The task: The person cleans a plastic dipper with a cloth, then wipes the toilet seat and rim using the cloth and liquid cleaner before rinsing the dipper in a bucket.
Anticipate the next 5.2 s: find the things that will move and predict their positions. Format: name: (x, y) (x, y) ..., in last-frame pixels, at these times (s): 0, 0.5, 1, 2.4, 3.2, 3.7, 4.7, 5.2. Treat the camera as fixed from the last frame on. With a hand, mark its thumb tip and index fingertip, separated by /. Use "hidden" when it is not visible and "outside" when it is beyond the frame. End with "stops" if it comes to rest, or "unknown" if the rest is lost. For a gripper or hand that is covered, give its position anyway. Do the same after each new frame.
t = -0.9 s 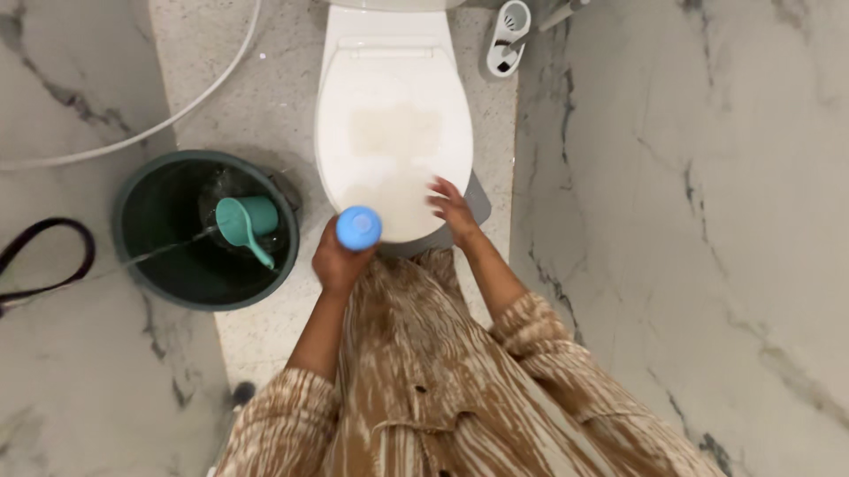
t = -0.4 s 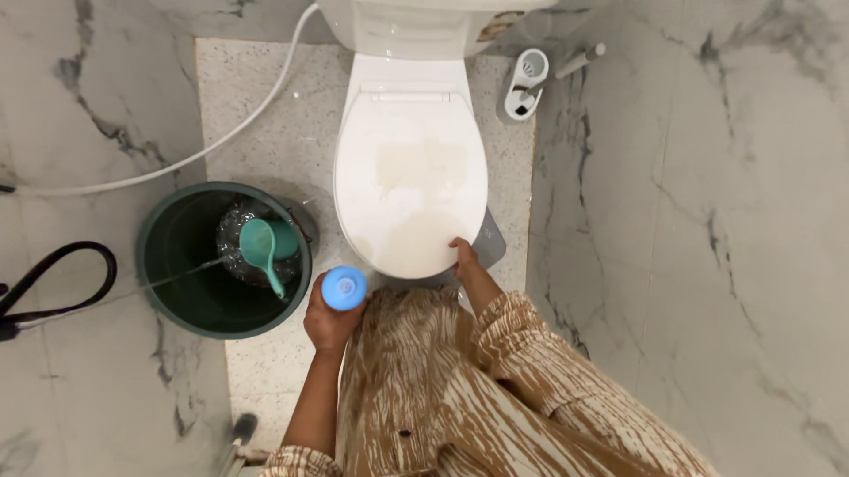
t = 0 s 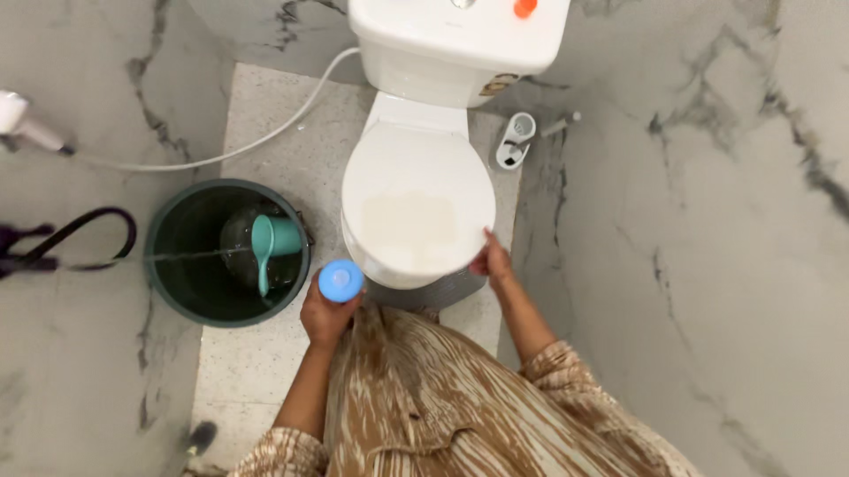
blue cleaner bottle: (340, 284) (324, 285) (315, 280) (501, 325) (512, 333) (522, 335) (541, 336) (546, 337)
white toilet lid: (418, 201) (426, 81) (414, 80) (436, 156) hidden hidden hidden hidden
orange cloth: hidden hidden hidden (411, 263) (413, 254) (424, 261) (435, 274) (440, 278)
left hand: (363, 291)/(328, 266) (356, 293)/(309, 271) (351, 290)/(298, 270) (418, 255)/(413, 244) (422, 272)/(411, 249) (429, 274)/(422, 260) (427, 284)/(438, 264) (430, 288)/(443, 269)
right hand: (487, 231)/(474, 257) (544, 31)/(512, 75) (503, 63)/(507, 65) (495, 349)/(496, 301) (502, 352)/(500, 304) (510, 349)/(503, 304) (530, 347)/(519, 306) (539, 349)/(520, 312)

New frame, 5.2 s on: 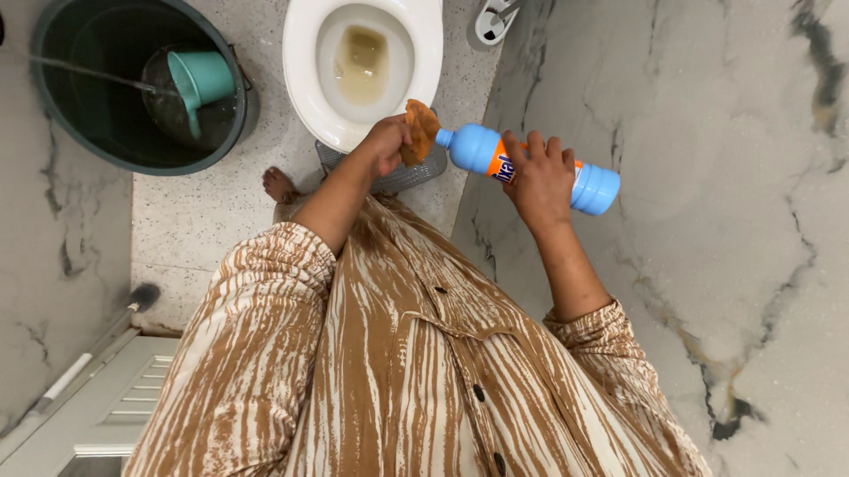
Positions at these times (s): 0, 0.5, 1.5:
blue cleaner bottle: (524, 167) (504, 172) (493, 207)
orange cloth: (419, 131) (411, 130) (309, 211)
left hand: (408, 139)/(423, 124) (400, 138)/(411, 120) (307, 217)/(306, 203)
right hand: (512, 184)/(507, 134) (488, 187)/(501, 139) (471, 195)/(489, 206)

